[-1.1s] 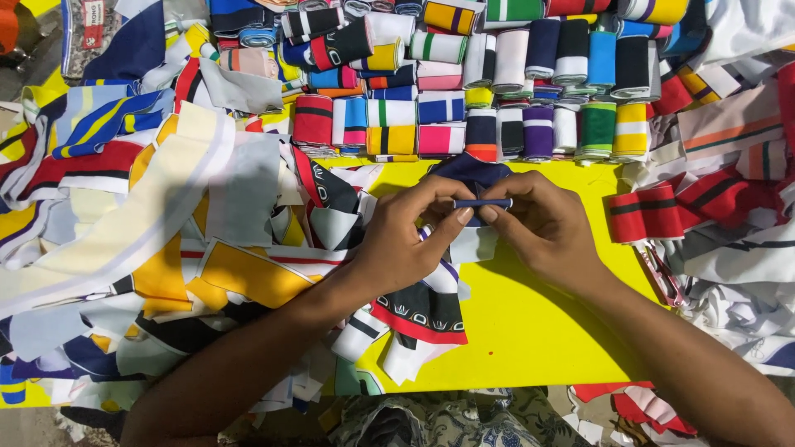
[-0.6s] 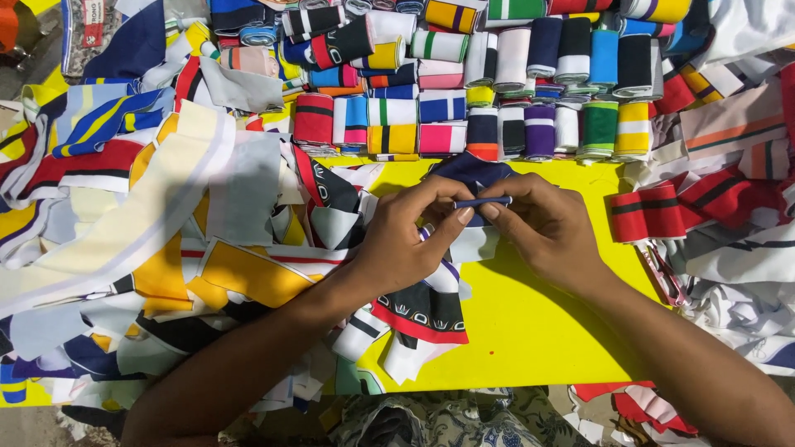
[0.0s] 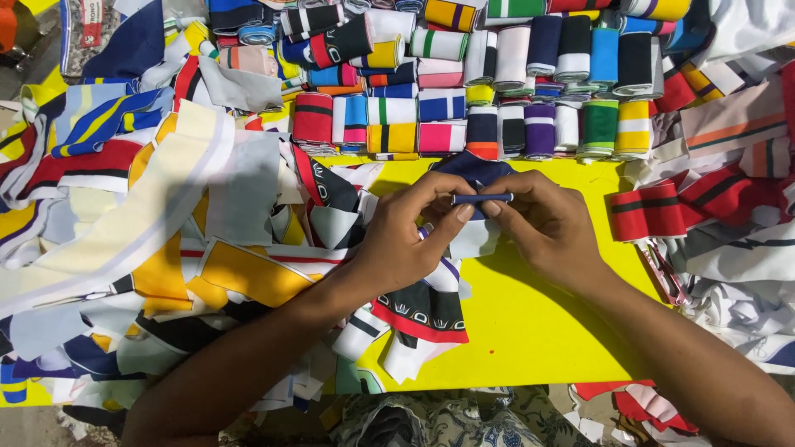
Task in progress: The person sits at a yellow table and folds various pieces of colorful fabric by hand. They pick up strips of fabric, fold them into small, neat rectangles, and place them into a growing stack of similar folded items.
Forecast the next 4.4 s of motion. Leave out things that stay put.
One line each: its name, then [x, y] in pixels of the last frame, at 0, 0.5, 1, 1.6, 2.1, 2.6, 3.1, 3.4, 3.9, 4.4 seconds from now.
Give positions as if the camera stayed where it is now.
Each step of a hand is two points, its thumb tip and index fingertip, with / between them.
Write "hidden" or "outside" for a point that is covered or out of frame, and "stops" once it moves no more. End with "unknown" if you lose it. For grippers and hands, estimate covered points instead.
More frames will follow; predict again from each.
left hand: [470, 213]/[473, 192] [467, 212]/[470, 192] [465, 211]/[468, 193] [468, 214]/[475, 209] [473, 217]/[474, 202] [465, 211]/[470, 190] [463, 213]/[469, 190] [459, 214]/[468, 192] [441, 197]/[465, 192] [466, 215]/[470, 196]

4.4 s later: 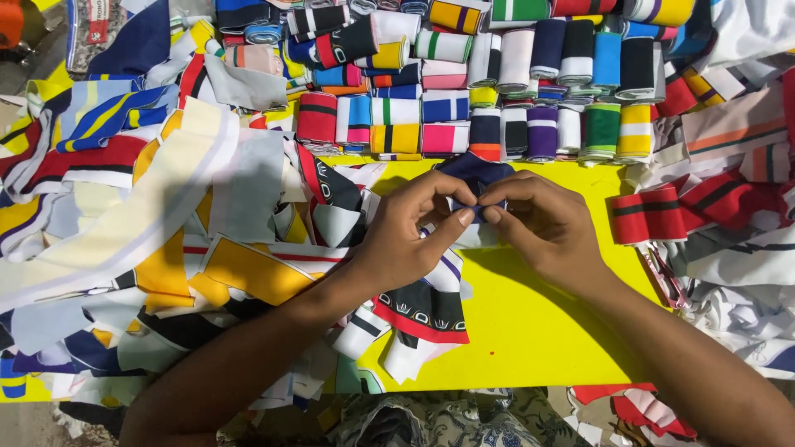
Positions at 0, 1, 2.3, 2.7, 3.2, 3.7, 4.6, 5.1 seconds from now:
left hand: [469, 216]/[473, 198] [471, 212]/[471, 196] [465, 213]/[475, 196] [443, 201]/[468, 196] [470, 218]/[484, 204] [475, 220]/[475, 196] [457, 211]/[468, 194] [465, 212]/[468, 183]
right hand: [491, 213]/[480, 196] [490, 212]/[484, 190] [501, 216]/[489, 197] [520, 214]/[482, 201] [493, 213]/[484, 186] [498, 204]/[486, 185] stops

